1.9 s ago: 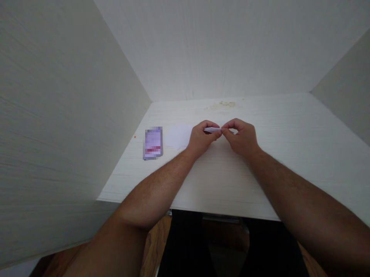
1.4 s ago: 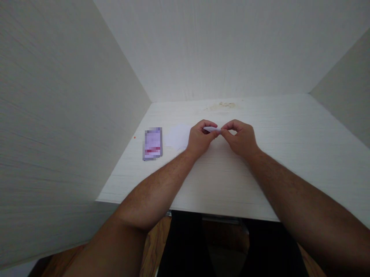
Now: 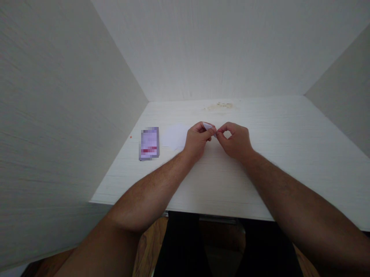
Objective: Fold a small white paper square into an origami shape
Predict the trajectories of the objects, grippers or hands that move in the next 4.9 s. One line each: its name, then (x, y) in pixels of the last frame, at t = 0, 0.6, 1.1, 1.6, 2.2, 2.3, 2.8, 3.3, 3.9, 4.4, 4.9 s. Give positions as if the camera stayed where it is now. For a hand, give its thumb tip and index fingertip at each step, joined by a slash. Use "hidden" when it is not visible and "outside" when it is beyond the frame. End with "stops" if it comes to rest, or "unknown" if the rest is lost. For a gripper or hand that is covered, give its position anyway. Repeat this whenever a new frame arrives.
small folded white paper: (211, 129) (211, 129) (213, 130) (216, 127) (218, 131) (216, 131) (215, 129) (216, 131) (217, 134) (215, 129) (215, 127)
left hand: (217, 129)/(213, 129) (216, 129)/(212, 129) (216, 124)/(213, 129) (218, 131)/(214, 130) (218, 133)/(214, 134) (217, 133)/(213, 134) (214, 130)/(211, 132) (216, 133)/(213, 136) (216, 136)/(214, 138) (215, 131)/(212, 133) (217, 130)/(215, 133)

